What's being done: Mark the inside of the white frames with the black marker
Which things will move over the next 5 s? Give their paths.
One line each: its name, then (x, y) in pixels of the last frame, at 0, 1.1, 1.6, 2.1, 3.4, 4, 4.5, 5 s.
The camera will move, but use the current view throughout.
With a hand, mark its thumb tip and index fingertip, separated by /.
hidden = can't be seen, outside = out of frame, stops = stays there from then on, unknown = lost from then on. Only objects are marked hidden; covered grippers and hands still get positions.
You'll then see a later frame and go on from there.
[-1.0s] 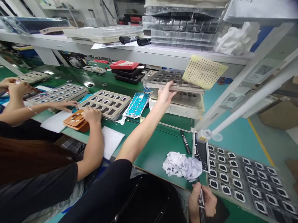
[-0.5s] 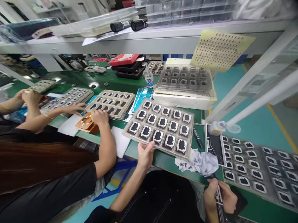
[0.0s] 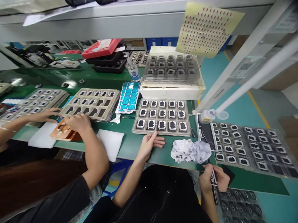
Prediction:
black marker: hidden (229, 154) (232, 154) (247, 162) hidden (195, 164) (186, 163) (215, 131)
clear tray of white frames: (230, 144) (230, 144) (225, 141) (234, 145) hidden hidden (158, 117) (160, 118)
crumpled white cloth: (191, 151) (191, 151) (191, 151) (191, 151) hidden (182, 150) (181, 153) (202, 124)
left hand: (159, 131)/(157, 136) (158, 141)/(157, 141) stops

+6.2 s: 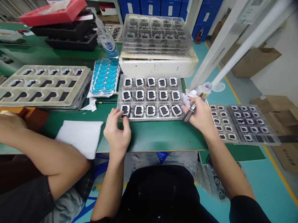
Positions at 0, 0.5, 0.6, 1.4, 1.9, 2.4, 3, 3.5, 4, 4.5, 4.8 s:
black marker: (190, 111) (191, 109) (189, 110) (219, 145) (201, 146) (186, 147) (185, 146) (185, 147) stops
white square frame: (125, 110) (125, 110) (125, 110) (122, 107) (165, 134) stops
left hand: (126, 118)/(125, 113) (127, 111)/(126, 104) (127, 111)/(126, 105) (128, 112)/(127, 104) (170, 142)/(167, 129) (166, 139)/(165, 129) stops
right hand: (183, 107)/(187, 106) (183, 105)/(188, 103) (181, 107)/(186, 104) (207, 127)/(209, 121) unknown

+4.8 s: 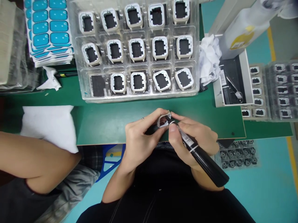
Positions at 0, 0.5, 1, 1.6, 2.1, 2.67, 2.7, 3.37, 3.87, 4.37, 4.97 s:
black marker: (198, 152) (201, 151) (208, 156) (209, 156) (207, 159) (202, 155) (202, 155) (213, 158) hidden hidden (204, 154)
white square frame: (164, 120) (164, 120) (163, 120) (164, 121) (163, 122) (162, 122) (162, 122) (90, 84) (95, 85) stops
white square frame: (118, 83) (118, 83) (118, 83) (118, 83) (118, 83) (118, 83) (118, 83) (118, 83) (119, 82) (120, 105) (165, 122)
left hand: (168, 124)/(168, 113) (170, 127)/(167, 112) (174, 134)/(166, 112) (175, 134)/(169, 112) (173, 134)/(166, 111) (169, 128)/(167, 110) (169, 129)/(167, 110) (114, 92)/(94, 65) (128, 89)/(113, 75) (140, 112)/(117, 90) (170, 129)/(170, 113)
right hand: (170, 124)/(172, 133) (171, 124)/(172, 134) (174, 132)/(181, 149) (175, 132)/(184, 142) (176, 133)/(182, 143) (170, 133)/(177, 138) (172, 133)/(179, 138) (189, 131)/(197, 135) unknown

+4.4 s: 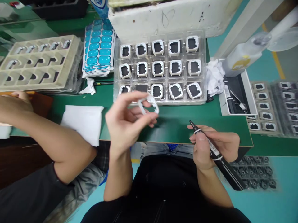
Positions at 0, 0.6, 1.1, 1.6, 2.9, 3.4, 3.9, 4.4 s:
black marker: hidden (211, 150) (211, 150) (209, 150) (218, 155) (220, 154) (218, 154) (216, 155)
white square frame: (149, 106) (177, 125) (178, 125) (179, 124) (178, 125) (176, 124) (142, 91) (145, 92)
left hand: (161, 113)/(148, 96) (180, 132)/(181, 118) (179, 131)/(181, 118) (179, 130)/(186, 118) (182, 137)/(179, 117) (177, 130)/(180, 117) (144, 97)/(139, 78) (160, 95)/(155, 88)

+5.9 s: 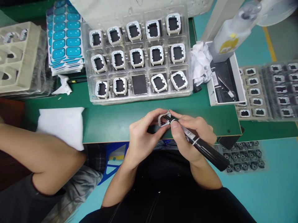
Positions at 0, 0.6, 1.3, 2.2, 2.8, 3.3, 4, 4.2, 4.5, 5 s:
black marker: (197, 142) (197, 144) (197, 145) (206, 149) (208, 149) (205, 148) (208, 149) (206, 149) (202, 149) (197, 144)
white square frame: (164, 120) (165, 120) (165, 121) (164, 120) (136, 82) (137, 83) stops
white square frame: (159, 83) (159, 83) (159, 83) (159, 83) (159, 83) (159, 83) (154, 117) (158, 117) (165, 120) (164, 119)
left hand: (170, 124)/(168, 112) (168, 124)/(169, 114) (167, 124)/(169, 114) (175, 131)/(167, 112) (148, 95)/(139, 72) (164, 90)/(157, 78) (168, 123)/(158, 105) (170, 125)/(159, 106) (177, 129)/(163, 113) (170, 124)/(166, 112)
right hand: (172, 122)/(175, 130) (170, 122)/(173, 129) (171, 122)/(173, 128) (176, 128)/(178, 137) (184, 126)/(190, 131) (182, 125)/(188, 129) (185, 127)/(193, 129) (184, 126)/(188, 133) (177, 126)/(180, 133) (169, 124)/(173, 128)

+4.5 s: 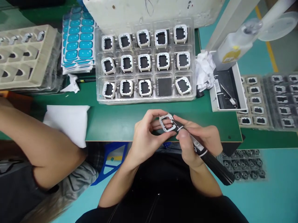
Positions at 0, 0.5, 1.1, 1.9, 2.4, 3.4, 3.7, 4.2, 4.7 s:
black marker: (203, 152) (198, 148) (196, 148) (194, 148) (196, 147) (197, 147) (197, 148) (195, 148) (197, 150)
left hand: (179, 132)/(166, 116) (172, 127)/(169, 115) (169, 128)/(170, 116) (169, 127)/(170, 116) (170, 127)/(170, 116) (174, 129)/(169, 116) (174, 129)/(171, 116) stops
right hand: (179, 130)/(182, 136) (172, 127)/(176, 131) (172, 125)/(175, 130) (173, 124)/(173, 129) (172, 125)/(175, 129) (173, 125)/(176, 130) stops

